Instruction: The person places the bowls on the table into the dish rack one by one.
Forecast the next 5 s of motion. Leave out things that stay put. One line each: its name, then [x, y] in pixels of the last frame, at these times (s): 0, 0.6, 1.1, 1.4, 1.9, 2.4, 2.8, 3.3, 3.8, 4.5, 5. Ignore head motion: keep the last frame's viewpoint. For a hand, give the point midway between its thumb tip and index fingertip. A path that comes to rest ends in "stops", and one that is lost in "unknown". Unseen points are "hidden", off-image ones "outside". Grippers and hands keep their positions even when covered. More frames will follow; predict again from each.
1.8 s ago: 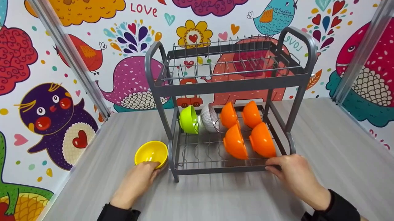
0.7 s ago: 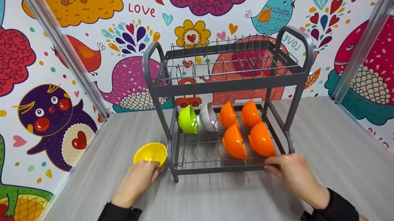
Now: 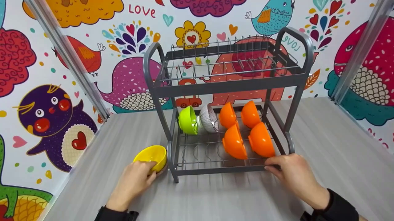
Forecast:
yellow bowl: [151, 158] [139, 152] [147, 158] [160, 161] [188, 170] [203, 176] [206, 177] [207, 173] [211, 162] [205, 138] [206, 136]
left hand: [154, 175] [144, 169] [155, 178] [168, 187] [189, 197] [204, 200] [208, 203] [206, 195] [168, 154] [172, 157] [172, 158]
right hand: [265, 171] [265, 171] [265, 171] [265, 171] [248, 167] [224, 192] [221, 198] [221, 191] [224, 180] [216, 146] [214, 138]

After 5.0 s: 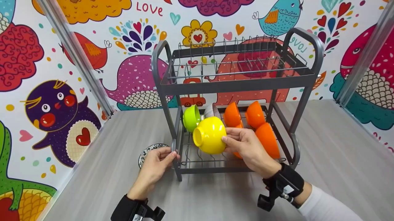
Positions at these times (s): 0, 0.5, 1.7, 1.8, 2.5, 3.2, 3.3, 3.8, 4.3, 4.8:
yellow bowl: [211, 135] [211, 140] [213, 143] stops
left hand: [176, 156] [177, 156] [177, 156] [177, 156] [177, 157] [177, 156] [177, 156] [177, 156] [164, 158] [163, 172]
right hand: [219, 137] [217, 142] [214, 147] [214, 147] [218, 147] [254, 169] [259, 170] [265, 171] stops

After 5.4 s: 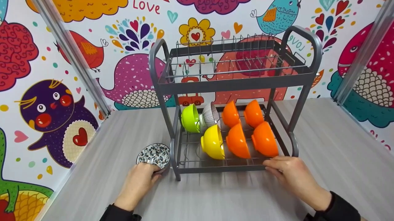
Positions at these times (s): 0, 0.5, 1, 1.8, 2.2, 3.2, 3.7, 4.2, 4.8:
pink bowl with black-and-white floral interior: [153, 157] [151, 157] [141, 151] [141, 152] [145, 156] [172, 165] [173, 162] [181, 148] [183, 142]
left hand: [160, 178] [156, 177] [146, 169] [148, 173] [151, 180] [174, 190] [175, 186] [154, 163] [170, 159]
right hand: [264, 170] [264, 170] [264, 170] [264, 171] [239, 167] [185, 183] [186, 179] [191, 164] [194, 153]

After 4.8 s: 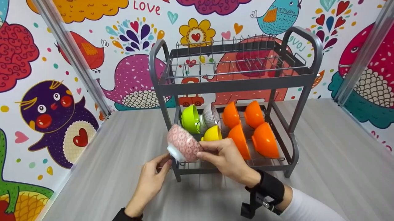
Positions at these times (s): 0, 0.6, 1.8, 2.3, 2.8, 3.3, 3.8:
pink bowl with black-and-white floral interior: [183, 144] [190, 137] [187, 144] stops
right hand: [194, 154] [197, 143] [191, 149] [186, 150] [183, 150] stops

